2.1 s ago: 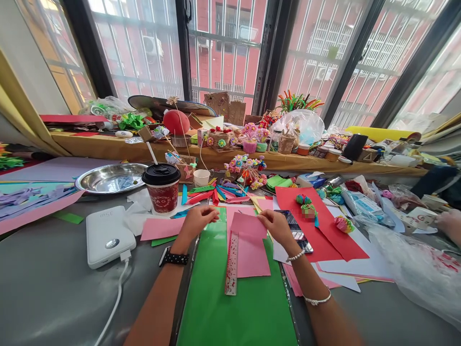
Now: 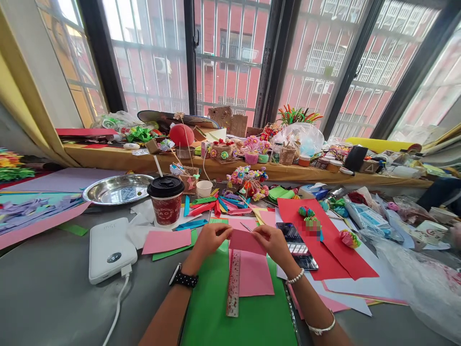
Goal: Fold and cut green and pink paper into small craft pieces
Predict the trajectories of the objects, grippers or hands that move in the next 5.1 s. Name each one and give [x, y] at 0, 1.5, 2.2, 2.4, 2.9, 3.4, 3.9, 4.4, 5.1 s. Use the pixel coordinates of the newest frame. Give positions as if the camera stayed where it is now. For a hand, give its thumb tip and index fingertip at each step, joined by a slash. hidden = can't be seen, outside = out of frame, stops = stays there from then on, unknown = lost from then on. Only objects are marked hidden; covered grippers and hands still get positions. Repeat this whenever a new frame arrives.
small pink paper piece: [247, 240] [251, 224] [247, 227] [243, 228] [243, 231] [243, 232] [243, 233] [245, 230] [257, 238]
left hand: [232, 229]/[234, 233] [244, 233]/[244, 237] [243, 227]/[242, 232] [245, 230]/[244, 235] [247, 234]/[245, 231] [247, 235]/[245, 231] [247, 236]/[244, 232] [244, 231]/[246, 230] [251, 230]/[254, 227]
right hand: [253, 232]/[251, 237] [263, 223]/[259, 224] [250, 231]/[252, 217] [239, 244]/[244, 220] [238, 245]/[237, 226] [237, 247]/[236, 229] [235, 249]/[233, 231] [253, 228]/[247, 220] [260, 227]/[254, 220]

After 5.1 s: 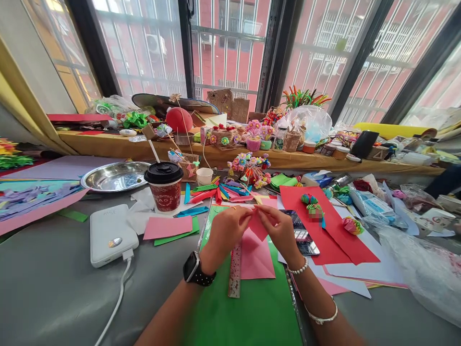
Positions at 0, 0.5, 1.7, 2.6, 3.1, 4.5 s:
small pink paper piece: [257, 225] [260, 225] [261, 224] [251, 240] [250, 237] [250, 235]
right hand: [260, 214]/[254, 206] [262, 214]/[255, 209] [262, 213]/[256, 210] [254, 218]/[252, 223] stops

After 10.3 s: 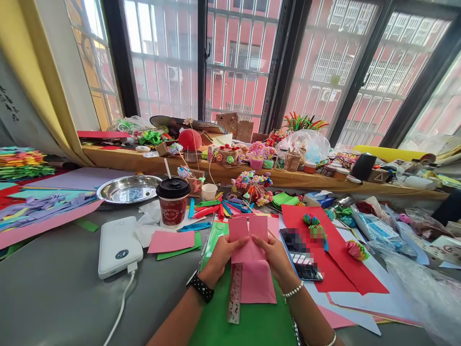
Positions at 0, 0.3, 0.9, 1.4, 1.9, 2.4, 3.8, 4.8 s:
right hand: [254, 236]/[249, 231] [255, 237]/[251, 237] [255, 236]/[251, 236] [254, 236]/[251, 237] [254, 236]/[252, 239] [254, 237]/[251, 239] [255, 233]/[259, 244] [260, 231]/[258, 234]

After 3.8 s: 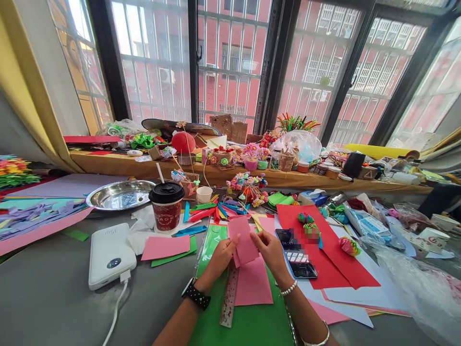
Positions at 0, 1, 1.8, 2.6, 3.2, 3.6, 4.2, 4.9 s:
small pink paper piece: [243, 240] [249, 241] [235, 235] [174, 245] stops
large creased pink paper sheet: [254, 282] [254, 282] [254, 282] [254, 282] [250, 267] [249, 258] [238, 258] [254, 246]
right hand: [251, 234]/[255, 246] [255, 233]/[254, 235] [251, 236]/[249, 239] [250, 242]/[247, 238] [246, 258]/[249, 239] [245, 253]/[247, 240] [257, 236]/[243, 235] [263, 231]/[263, 228]

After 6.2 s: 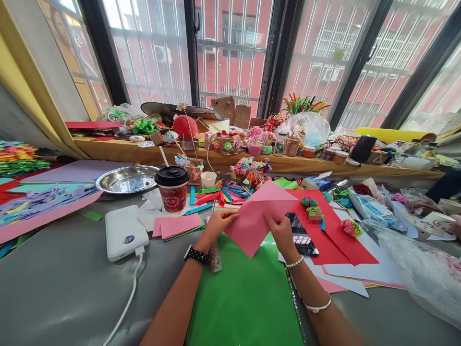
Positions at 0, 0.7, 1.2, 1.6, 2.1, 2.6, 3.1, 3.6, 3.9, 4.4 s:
large creased pink paper sheet: [259, 216] [254, 229] [254, 224] [251, 226] [255, 216] [247, 216] [248, 216] [256, 230] stops
left hand: [240, 216]/[242, 215] [243, 216]/[244, 216] [239, 213]/[239, 209] [233, 205]/[238, 208] [242, 217]/[242, 219] [232, 208]/[234, 211] [237, 211]/[235, 209] [243, 218]/[239, 219] stops
right hand: [265, 214]/[264, 214] [261, 218]/[259, 215] [261, 219]/[258, 213] [267, 217]/[260, 209] [274, 215]/[265, 207] [268, 219]/[255, 210] [272, 209]/[262, 206] [260, 216]/[255, 215] [260, 215]/[256, 214] [264, 213]/[263, 215]

